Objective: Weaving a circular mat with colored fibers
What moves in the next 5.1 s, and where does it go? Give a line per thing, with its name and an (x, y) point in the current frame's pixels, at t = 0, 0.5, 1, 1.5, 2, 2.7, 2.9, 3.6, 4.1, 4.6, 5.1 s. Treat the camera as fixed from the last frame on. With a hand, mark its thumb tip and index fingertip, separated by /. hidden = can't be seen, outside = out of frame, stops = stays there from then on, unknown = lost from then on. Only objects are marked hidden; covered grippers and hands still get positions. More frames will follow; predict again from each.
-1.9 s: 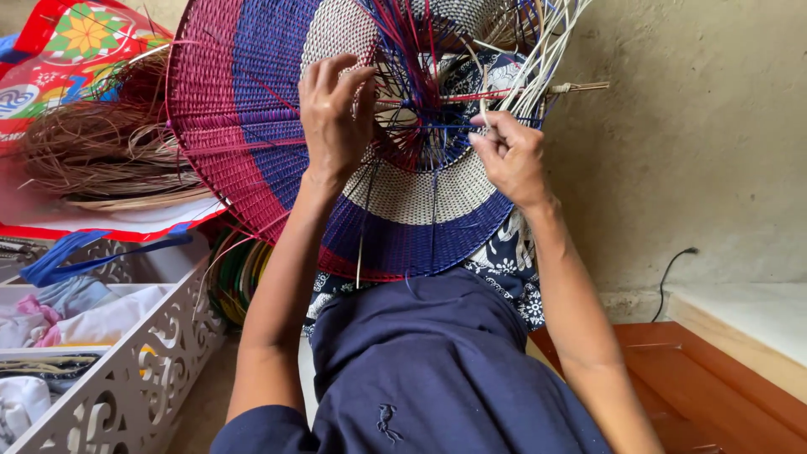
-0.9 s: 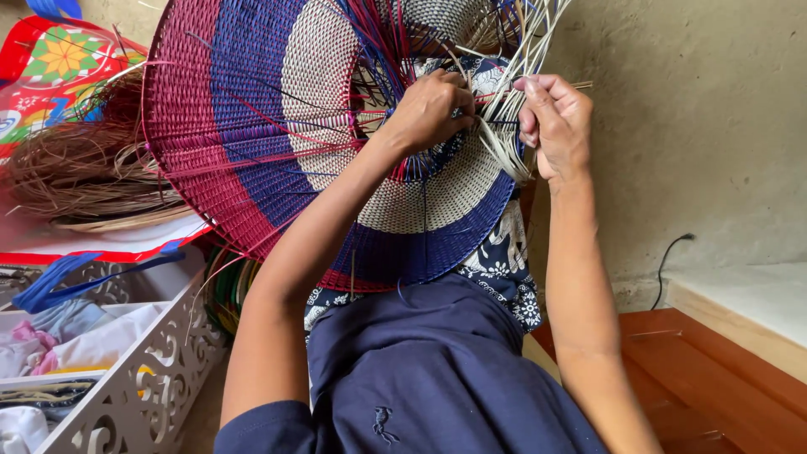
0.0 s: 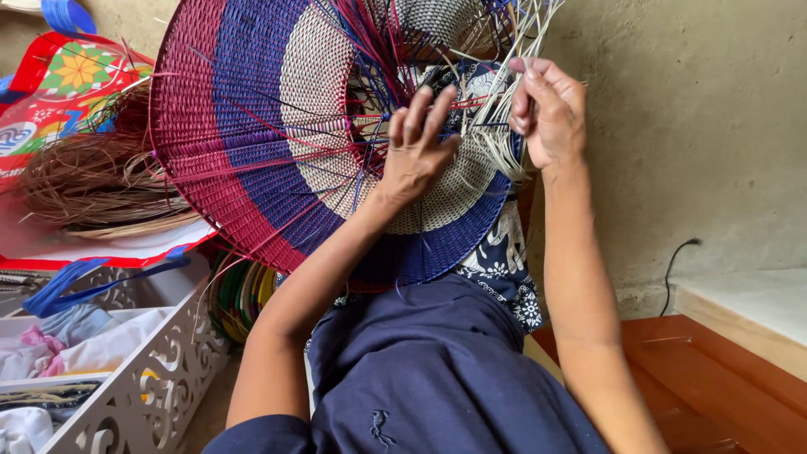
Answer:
bundle of white fibers: (504, 101) (503, 111) (516, 100) (519, 83) (518, 86) (514, 89) (514, 91) stops
left hand: (454, 131)/(454, 139) (460, 129)/(464, 134) (469, 128)/(466, 105) (469, 128)/(465, 107) (466, 129)/(474, 112) (467, 113)/(465, 111) (471, 113)/(471, 113) (472, 111)/(460, 112) (470, 124)/(466, 116) (474, 110)/(473, 114) (474, 123)/(462, 134)
right hand: (526, 73)/(511, 64) (491, 71)/(480, 49) (496, 82)/(493, 66) (498, 99)/(498, 101) (504, 88)/(503, 97) (481, 116)/(482, 130) (537, 103)/(519, 112) (472, 177)/(486, 191) (493, 134)/(494, 130) (493, 119)/(497, 124) (495, 145)/(506, 150)

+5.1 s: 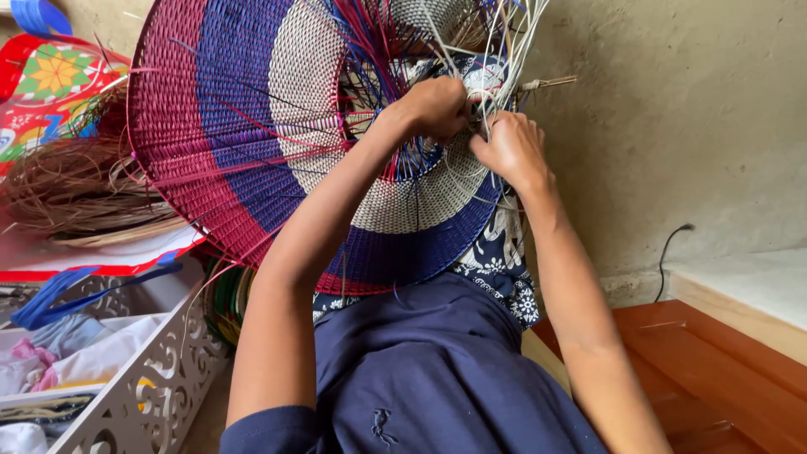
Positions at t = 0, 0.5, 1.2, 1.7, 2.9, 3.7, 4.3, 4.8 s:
bundle of white fibers: (502, 91) (504, 87) (508, 84) (512, 86) (518, 91) (506, 91) stops
left hand: (462, 119)/(451, 130) (456, 122)/(470, 123) (466, 129)/(466, 122) (467, 130)/(466, 123) (463, 123)/(464, 119) (473, 121)/(456, 122) (449, 125)/(449, 128) (458, 123)/(458, 124)
right hand: (484, 140)/(496, 145) (491, 131)/(485, 135) (481, 118)/(482, 123) (496, 93)/(493, 98) (499, 93)/(499, 103) (485, 134)/(489, 141) (493, 103)/(489, 89) (482, 119)/(481, 116)

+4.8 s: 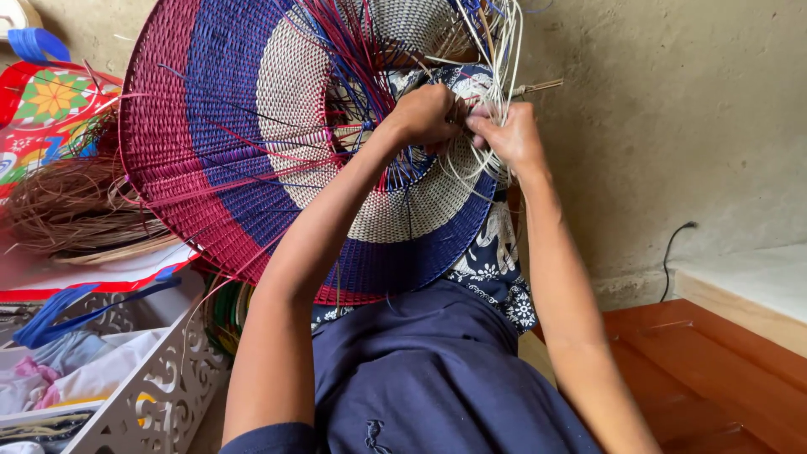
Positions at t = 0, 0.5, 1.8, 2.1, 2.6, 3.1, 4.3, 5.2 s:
left hand: (449, 130)/(449, 130) (451, 133)/(442, 135) (459, 129)/(458, 120) (463, 141)/(448, 136) (463, 137)/(447, 121) (462, 137)/(453, 131) (459, 130)/(446, 130) (464, 127)/(455, 124)
right hand: (473, 125)/(472, 122) (474, 130)/(475, 124) (472, 120)/(479, 125) (466, 130)/(477, 122) (475, 110)/(486, 119) (488, 137)/(482, 131) (459, 137)/(468, 136) (471, 126)/(480, 118)

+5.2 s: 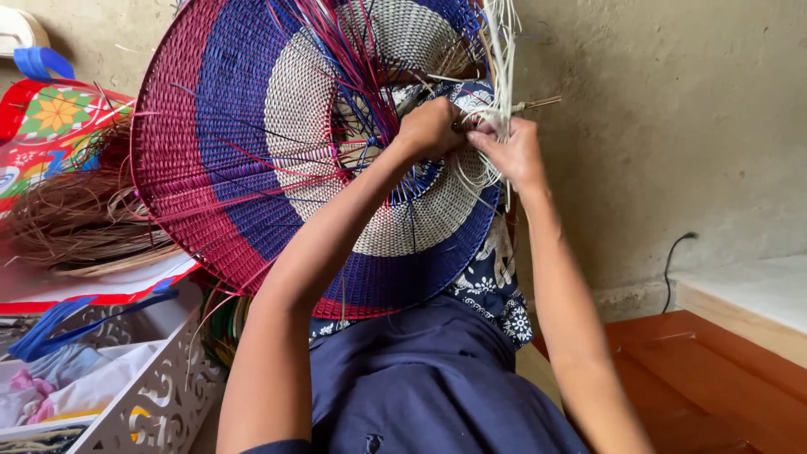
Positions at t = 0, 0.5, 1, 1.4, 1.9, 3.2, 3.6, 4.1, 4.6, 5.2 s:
striped circular woven mat: (328, 143) (324, 146) (316, 142) (316, 145) (311, 145) (312, 141) (312, 132) (321, 138) stops
bundle of white fibers: (499, 111) (507, 121) (507, 125) (496, 109) (501, 104) (498, 110) (498, 113) (487, 108) (484, 113) (479, 109)
left hand: (464, 139)/(455, 136) (463, 117)/(450, 126) (463, 150)/(455, 151) (461, 152)/(450, 136) (465, 142)/(450, 134) (462, 144)/(456, 138) (456, 149)/(436, 142) (455, 158)/(433, 153) (454, 136)/(435, 132) (459, 161)/(439, 149)
right hand: (471, 138)/(479, 130) (492, 144)/(490, 134) (516, 188)/(499, 119) (468, 143)/(474, 131) (464, 138)/(472, 133) (479, 138)/(487, 140) (473, 149)/(483, 149) (467, 135)/(467, 152) (457, 145)/(462, 140) (476, 136)/(491, 148)

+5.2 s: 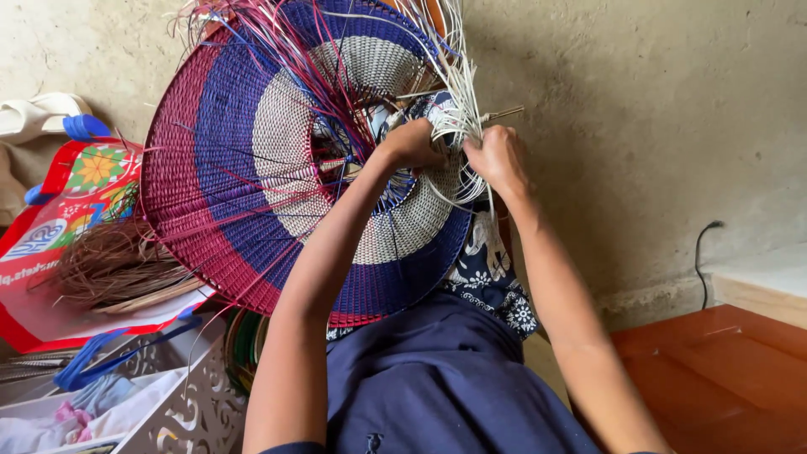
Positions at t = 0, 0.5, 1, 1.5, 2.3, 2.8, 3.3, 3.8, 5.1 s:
bundle of white fibers: (464, 119) (466, 120) (461, 130) (463, 121) (463, 124) (473, 122) (470, 131) (471, 142) (479, 138)
left hand: (451, 169)/(432, 160) (459, 149)/(437, 149) (450, 159)/(435, 162) (458, 148)/(438, 148) (453, 146)/(440, 147) (457, 162)/(436, 164) (460, 160)/(436, 153) (451, 150)/(439, 141) (468, 161)/(456, 156)
right hand: (464, 143)/(481, 153) (449, 150)/(456, 144) (462, 161)/(472, 166) (446, 149)/(454, 147) (447, 157)/(454, 151) (474, 120)/(488, 132) (457, 157)/(467, 156) (475, 176)/(479, 179) (472, 165)/(479, 162)

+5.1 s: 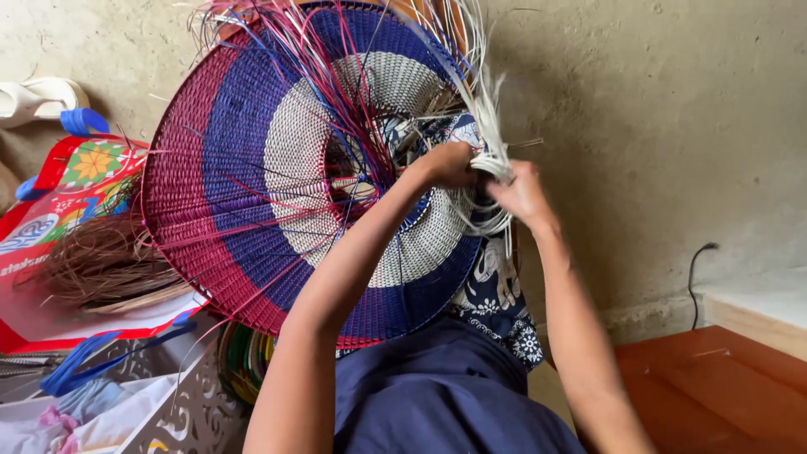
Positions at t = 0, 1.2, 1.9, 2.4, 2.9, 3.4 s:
bundle of white fibers: (492, 156) (499, 155) (502, 147) (507, 145) (504, 146) (513, 153)
left hand: (479, 179)/(466, 172) (474, 171)/(462, 168) (470, 168)/(466, 163) (470, 168)/(462, 167) (477, 173)/(459, 168) (497, 165)/(505, 151)
right hand: (484, 184)/(490, 181) (478, 184)/(490, 183) (482, 157)/(488, 165) (496, 152)/(497, 157) (482, 158)/(492, 151) (503, 172)/(535, 128)

